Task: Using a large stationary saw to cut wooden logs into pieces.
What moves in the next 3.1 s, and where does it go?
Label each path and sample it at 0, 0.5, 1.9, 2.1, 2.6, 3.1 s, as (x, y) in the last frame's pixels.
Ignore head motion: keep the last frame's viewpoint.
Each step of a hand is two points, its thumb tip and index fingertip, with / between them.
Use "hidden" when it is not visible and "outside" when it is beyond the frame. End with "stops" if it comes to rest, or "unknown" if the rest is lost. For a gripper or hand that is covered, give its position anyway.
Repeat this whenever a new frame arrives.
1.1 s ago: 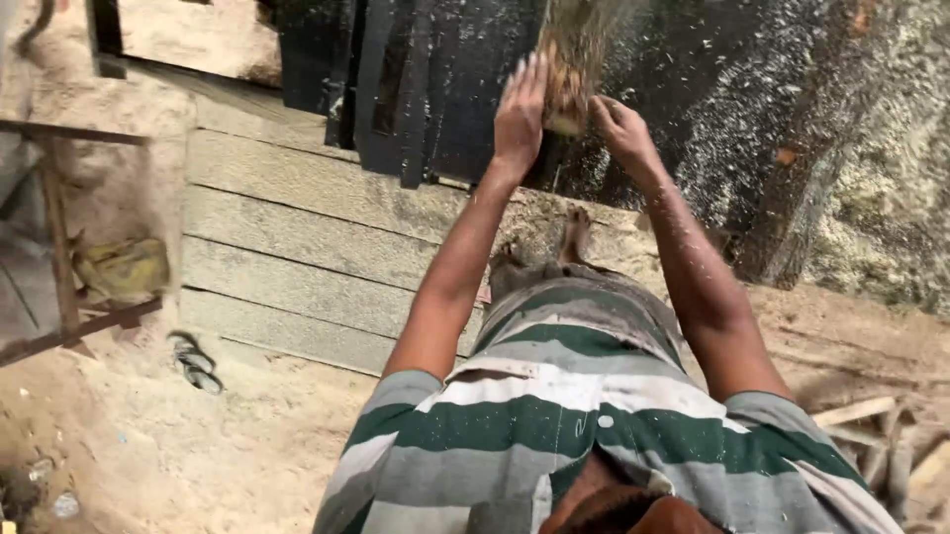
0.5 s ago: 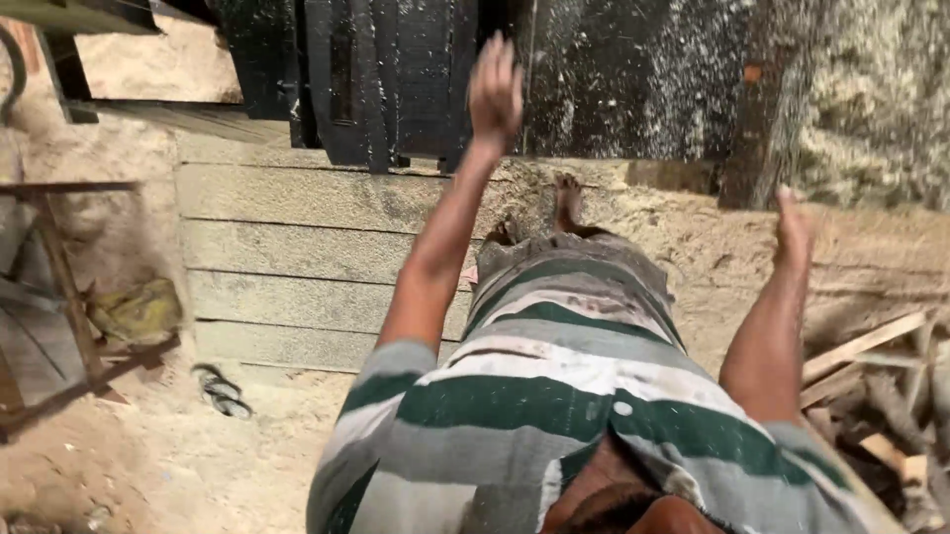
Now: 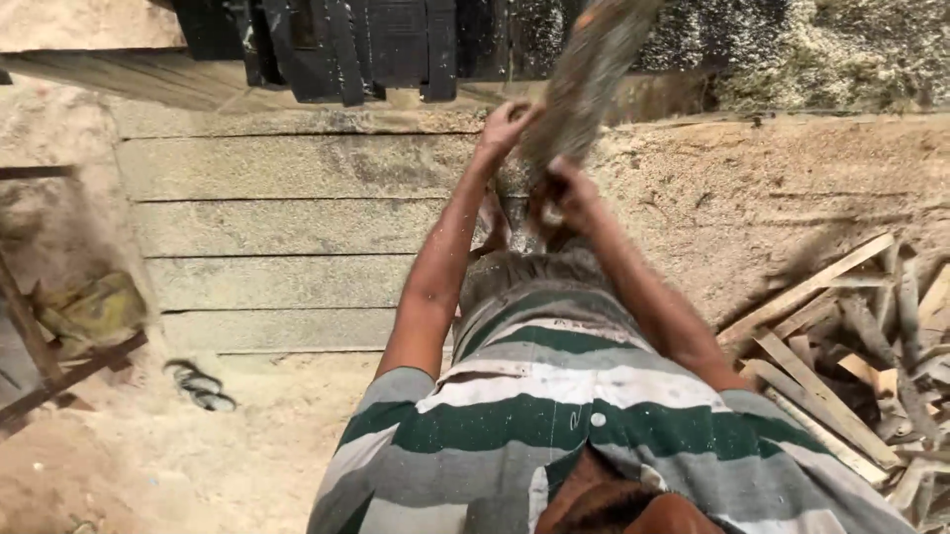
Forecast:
dark bark-covered log with orange knot: (585, 96) (529, 151) (517, 161) (516, 138) (513, 86) (486, 25)
left hand: (540, 113)/(529, 104) (527, 245)/(516, 232) (522, 247)/(480, 215) (522, 232)/(482, 190) (505, 118)/(477, 70) (487, 72)/(451, 19)
right hand: (556, 161)/(548, 164) (535, 216)/(561, 173) (526, 214)/(546, 174) (525, 190)/(543, 153) (519, 74)/(533, 28) (498, 47)/(516, 2)

